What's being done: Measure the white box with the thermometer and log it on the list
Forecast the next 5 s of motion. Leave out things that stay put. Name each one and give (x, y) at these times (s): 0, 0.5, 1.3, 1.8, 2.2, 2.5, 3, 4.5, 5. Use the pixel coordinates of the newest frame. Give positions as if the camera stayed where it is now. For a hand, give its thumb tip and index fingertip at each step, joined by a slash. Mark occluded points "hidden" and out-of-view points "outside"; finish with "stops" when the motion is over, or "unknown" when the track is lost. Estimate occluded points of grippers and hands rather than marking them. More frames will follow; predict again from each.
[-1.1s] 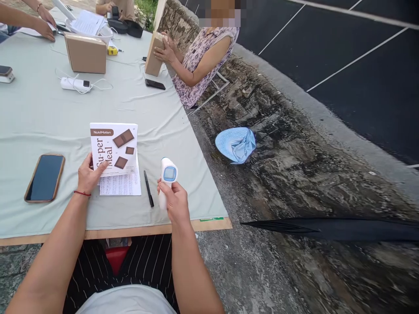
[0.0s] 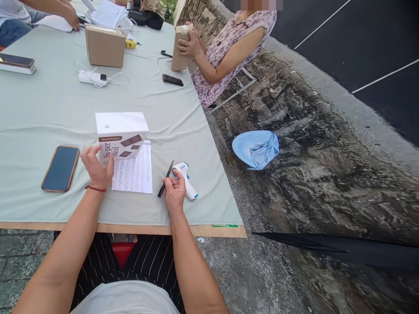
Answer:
black pen: (166, 179) (168, 185) (174, 185) (167, 186) stops
left hand: (113, 156)/(101, 146) (142, 184)/(140, 188) (146, 189)/(143, 183) stops
right hand: (167, 178)/(169, 172) (161, 182)/(164, 179) (155, 182)/(157, 183) (152, 184)/(153, 185) (152, 184)/(152, 186) (152, 184)/(153, 186) stops

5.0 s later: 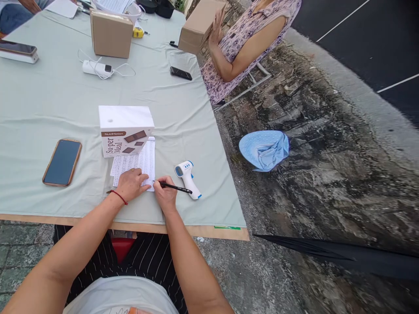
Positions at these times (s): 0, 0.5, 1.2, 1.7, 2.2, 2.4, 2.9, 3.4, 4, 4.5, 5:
white Super Meal box: (126, 131) (126, 131) (128, 134) (134, 140) (134, 139) (134, 140) (134, 140) (131, 139) (126, 133) (120, 127) (123, 128)
white and blue infrared thermometer: (188, 179) (188, 179) (185, 172) (138, 173) (139, 174) (139, 173) (145, 176) (187, 182) (186, 175) (187, 180) (187, 180)
black pen: (172, 186) (158, 185) (147, 180) (147, 180) (147, 180) (147, 180) (147, 180) (147, 180) (147, 180) (153, 187) (164, 183)
left hand: (148, 186)/(145, 181) (115, 151)/(103, 152) (120, 150)/(106, 135) (121, 149)/(118, 148) (121, 149)/(118, 146) (122, 150)/(119, 145) (126, 153)/(119, 144) (124, 152)/(117, 142) (120, 151)/(106, 135) (115, 149)/(95, 131) unknown
right hand: (157, 181)/(158, 183) (167, 181)/(159, 167) (181, 178)/(183, 175) (136, 177)/(137, 177) (136, 176)/(136, 176) (136, 176)/(136, 176) (141, 180)/(142, 180) (178, 185)/(176, 185) (180, 180)/(189, 174) (155, 176)/(160, 172) (165, 177)/(167, 167)

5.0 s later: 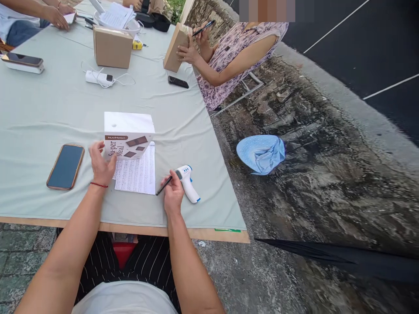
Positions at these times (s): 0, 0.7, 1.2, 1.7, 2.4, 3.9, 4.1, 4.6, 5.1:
black pen: (167, 182) (176, 186) (170, 186) (169, 187) (170, 187) (173, 188) (172, 189) (178, 193) (157, 187)
right hand: (166, 181)/(167, 170) (159, 184)/(160, 185) (157, 186)/(157, 188) (157, 186)/(156, 188) (157, 186)/(156, 188) (159, 186)/(159, 189) (159, 186)/(159, 188) (164, 183)/(163, 184) (167, 185)/(158, 173)

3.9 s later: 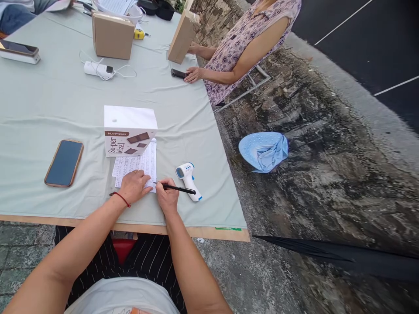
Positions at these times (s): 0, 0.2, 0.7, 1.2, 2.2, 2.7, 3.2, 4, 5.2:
white Super Meal box: (130, 131) (130, 131) (130, 131) (128, 133) (123, 137) (126, 141) (125, 141) (98, 120) (112, 124)
white and blue infrared thermometer: (189, 181) (189, 181) (189, 181) (189, 181) (145, 148) (143, 151) (143, 150) (178, 173) (182, 176)
black pen: (175, 188) (174, 188) (180, 192) (158, 185) (183, 178) (183, 178) (183, 178) (183, 178) (159, 182)
left hand: (150, 187)/(147, 182) (150, 187)/(147, 182) (149, 186)/(148, 182) (112, 148)/(95, 139) (114, 145)/(113, 142) (116, 148)/(114, 143) (120, 151)/(114, 142) (102, 141)/(84, 130) (145, 177)/(143, 179)
right hand: (159, 183)/(159, 186) (159, 184)/(159, 186) (164, 181)/(163, 181) (168, 182)/(159, 170) (143, 152)/(137, 157) (141, 153)/(134, 156) (138, 152)/(135, 155) (176, 178)/(170, 179) (160, 177)/(163, 175)

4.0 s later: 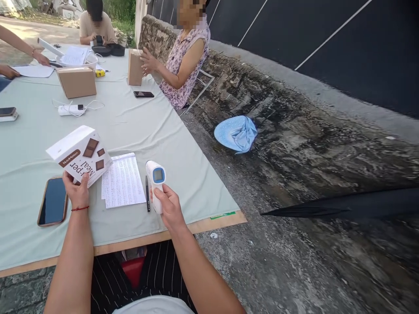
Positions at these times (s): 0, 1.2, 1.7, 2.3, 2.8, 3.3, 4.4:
white Super Meal box: (80, 157) (92, 156) stops
white and blue infrared thermometer: (156, 183) (166, 184) stops
black pen: (147, 194) (144, 196) (149, 201) (160, 202) (156, 201) stops
left hand: (88, 173)/(71, 167) (136, 194)/(135, 196) (141, 203)/(138, 193) stops
right hand: (154, 188)/(152, 190) (149, 190)/(152, 187) (152, 196)/(153, 188) (150, 197)/(151, 196) (148, 198)/(149, 201) stops

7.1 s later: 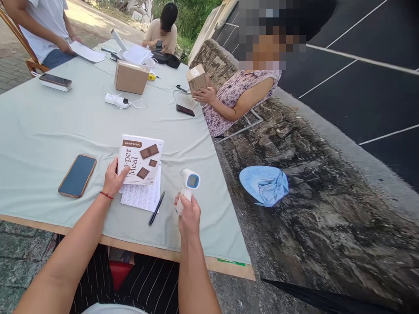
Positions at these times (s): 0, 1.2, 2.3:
white Super Meal box: (139, 160) (136, 157) (133, 151)
white and blue infrared thermometer: hidden (155, 164) (196, 203)

